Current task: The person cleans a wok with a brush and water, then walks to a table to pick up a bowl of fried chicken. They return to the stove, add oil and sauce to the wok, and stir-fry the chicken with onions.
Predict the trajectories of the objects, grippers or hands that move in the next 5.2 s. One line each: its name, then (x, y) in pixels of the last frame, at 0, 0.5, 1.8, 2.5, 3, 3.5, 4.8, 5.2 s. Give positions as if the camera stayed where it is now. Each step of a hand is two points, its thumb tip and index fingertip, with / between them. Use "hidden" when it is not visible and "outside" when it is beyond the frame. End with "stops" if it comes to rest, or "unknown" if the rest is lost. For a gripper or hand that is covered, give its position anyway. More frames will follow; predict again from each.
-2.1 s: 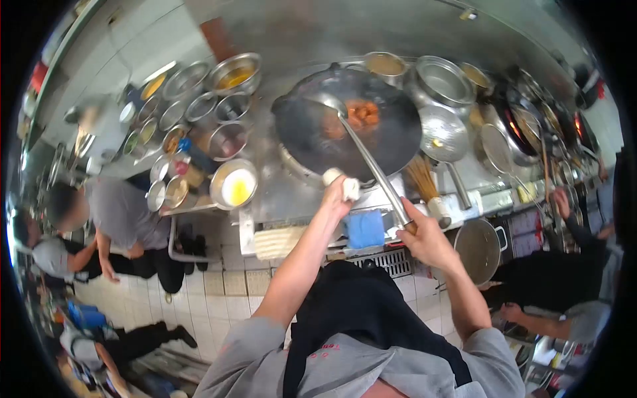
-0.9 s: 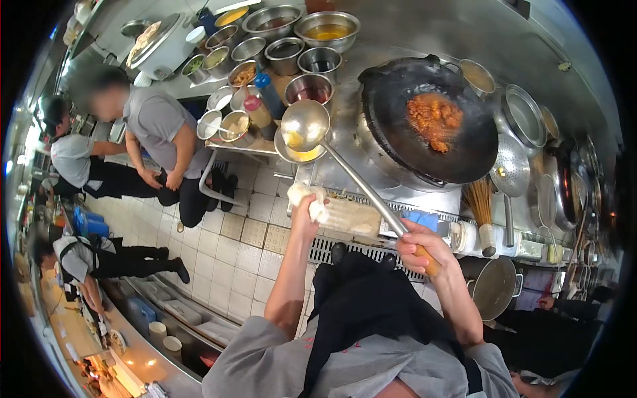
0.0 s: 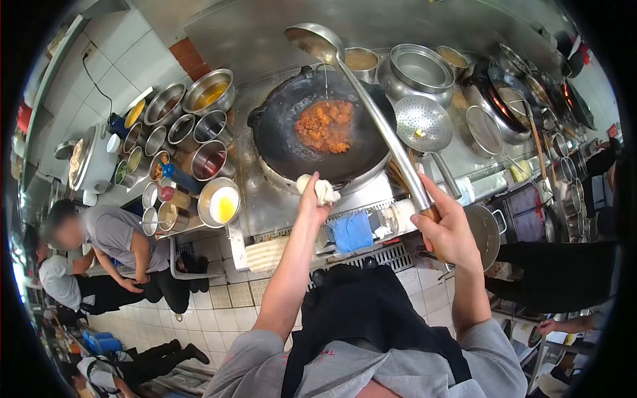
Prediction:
large black wok: (324, 129) (331, 158) (323, 144) (319, 123) (315, 154) (327, 140) (313, 155) (323, 235)
long steel ladle with wooden handle: (370, 107) (371, 181) (357, 127) (198, 102) (323, 128) (365, 157) (327, 213) (316, 312)
white wadded cloth: (318, 190) (326, 224) (312, 206) (311, 185) (302, 218) (315, 209) (262, 221) (244, 290)
red glazed chicken pieces: (324, 126) (326, 153) (323, 125) (328, 111) (312, 135) (325, 131) (307, 152) (318, 233)
left hand: (314, 176)/(323, 180) (320, 204)/(328, 206) (314, 200)/(317, 199) (315, 180)/(314, 177) (308, 204)/(308, 202) (315, 202)/(318, 204) (270, 222)/(273, 221) (250, 291)/(255, 285)
right hand: (415, 219)/(417, 179) (406, 269)/(412, 238) (385, 222)/(388, 194) (214, 116)/(218, 116) (343, 225)/(354, 195) (383, 261)/(393, 233) (342, 261)/(339, 253) (310, 372)/(306, 352)

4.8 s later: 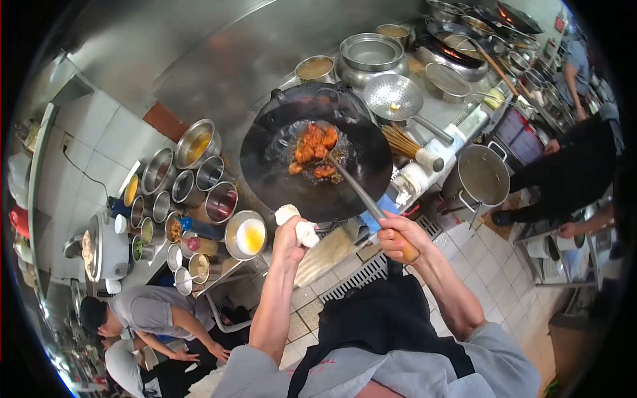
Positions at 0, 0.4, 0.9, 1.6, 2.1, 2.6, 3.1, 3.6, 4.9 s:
large black wok: (317, 156) (354, 219) (437, 285) (473, 376) (480, 379) (478, 391) outside outside (497, 351)
long steel ladle with wooden handle: (353, 186) (382, 276) outside outside outside outside outside outside outside
white wadded cloth: (298, 225) (305, 295) (338, 307) outside (429, 389) outside outside outside (436, 388)
red glazed chicken pieces: (315, 147) (354, 205) (480, 344) outside stops
left hand: (305, 222)/(307, 221) (311, 293)/(313, 287) (353, 322)/(356, 321) outside (431, 396)/(435, 388) outside outside outside (446, 389)/(443, 386)
right hand: (384, 221)/(378, 217) (401, 338)/(389, 321) outside outside outside outside outside outside outside

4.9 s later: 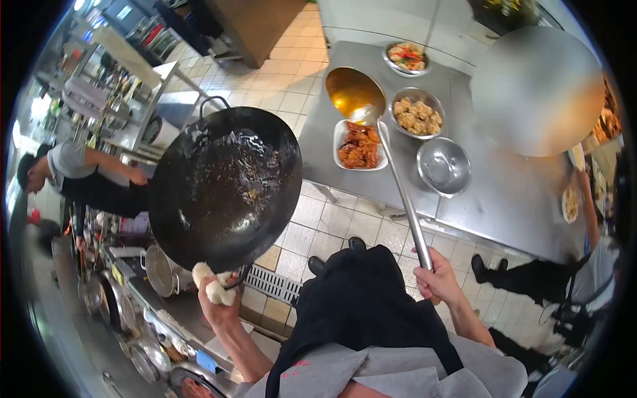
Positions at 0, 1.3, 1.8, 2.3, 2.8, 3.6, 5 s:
large black wok: (226, 189) (212, 366) (207, 370) stops
long steel ladle with wooden handle: (398, 179) outside outside (200, 373) outside outside (179, 361)
white wadded cloth: (214, 285) hidden (231, 373) (281, 366) (335, 375) (385, 333) (263, 348)
left hand: (210, 276)/(215, 274) (228, 375)/(228, 373) (222, 376)/(223, 374) (266, 371)/(271, 373) (323, 386)/(331, 386) (376, 344)/(385, 339) (258, 347)/(258, 360)
right hand: (416, 271)/(413, 252) outside outside (210, 353)/(206, 356) outside outside (176, 345)/(176, 347)

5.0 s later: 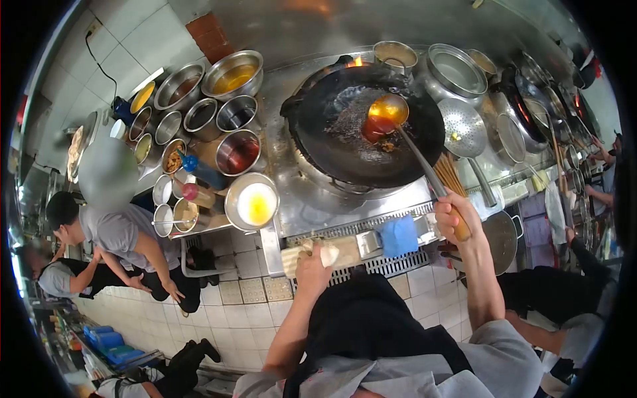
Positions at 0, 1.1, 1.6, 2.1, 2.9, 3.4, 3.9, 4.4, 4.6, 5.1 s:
long steel ladle with wooden handle: (420, 159) (406, 177) hidden hidden (419, 180) (429, 181) (428, 177) (436, 189) stops
shallow steel bowl: hidden outside outside outside outside (359, 153) (362, 90) (300, 248) (253, 388) outside
perforated steel skimmer: (462, 127) (462, 127) (462, 127) (462, 127) (462, 127) (462, 127) (462, 127) (469, 131) (467, 133) (447, 124)
golden fried chicken pieces: hidden outside outside outside outside (334, 153) (372, 138) stops
left hand: (327, 266)/(315, 243) outside outside outside outside (333, 178)/(331, 178) (364, 128)/(360, 125) (286, 281)/(279, 271) (259, 387)/(251, 383) outside
right hand: (442, 199)/(439, 189) (417, 236)/(419, 221) (392, 278)/(392, 262) (405, 263)/(404, 246) (430, 228)/(431, 223) (460, 242)/(455, 220) (457, 249)/(464, 223) (489, 199)/(495, 194) (486, 180)/(485, 183) (490, 154)/(483, 152)

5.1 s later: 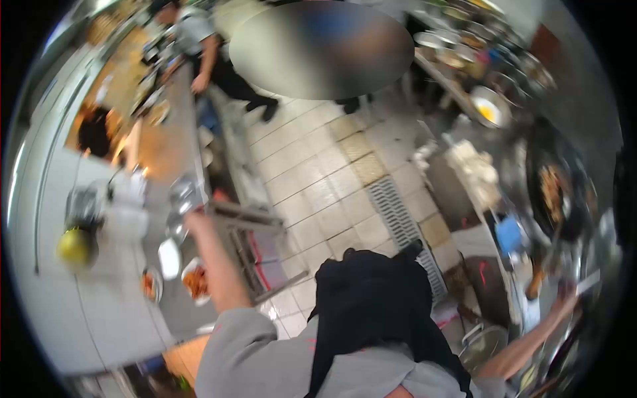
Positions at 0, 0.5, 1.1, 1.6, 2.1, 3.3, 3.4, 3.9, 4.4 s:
long steel ladle with wooden handle: (547, 254) (547, 254) (547, 254) (555, 225) (495, 144) (558, 202) (561, 190) (560, 164) hidden
shallow steel bowl: (185, 194) hidden hidden hidden hidden (174, 223) stops
perforated steel skimmer: (582, 235) (586, 201) (573, 272) stops
left hand: (194, 204)/(193, 203) (217, 183)/(217, 185) (317, 119)/(314, 119) (463, 113)/(459, 111) (481, 112)/(468, 99) (452, 40)/(449, 34) (459, 32)/(459, 28) (472, 46)/(471, 46) unknown
right hand: (573, 284)/(571, 280) (568, 268)/(574, 265) (551, 304)/(549, 304) (546, 240)/(548, 234) (494, 168)/(502, 163) (551, 213)/(553, 211) (553, 196)/(562, 191) (544, 156)/(552, 159) unknown

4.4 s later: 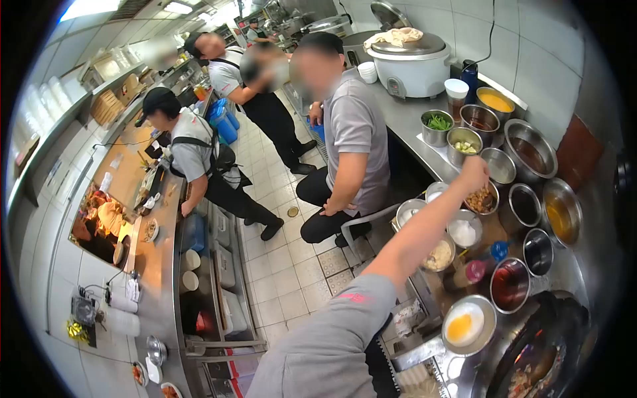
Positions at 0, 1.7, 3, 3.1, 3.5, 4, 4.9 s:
large black wok: (532, 360) (532, 360) hidden hidden (518, 382) (525, 380) (518, 392)
golden fried chicken pieces: (525, 378) (522, 384) hidden hidden (547, 354) (531, 368) (520, 378)

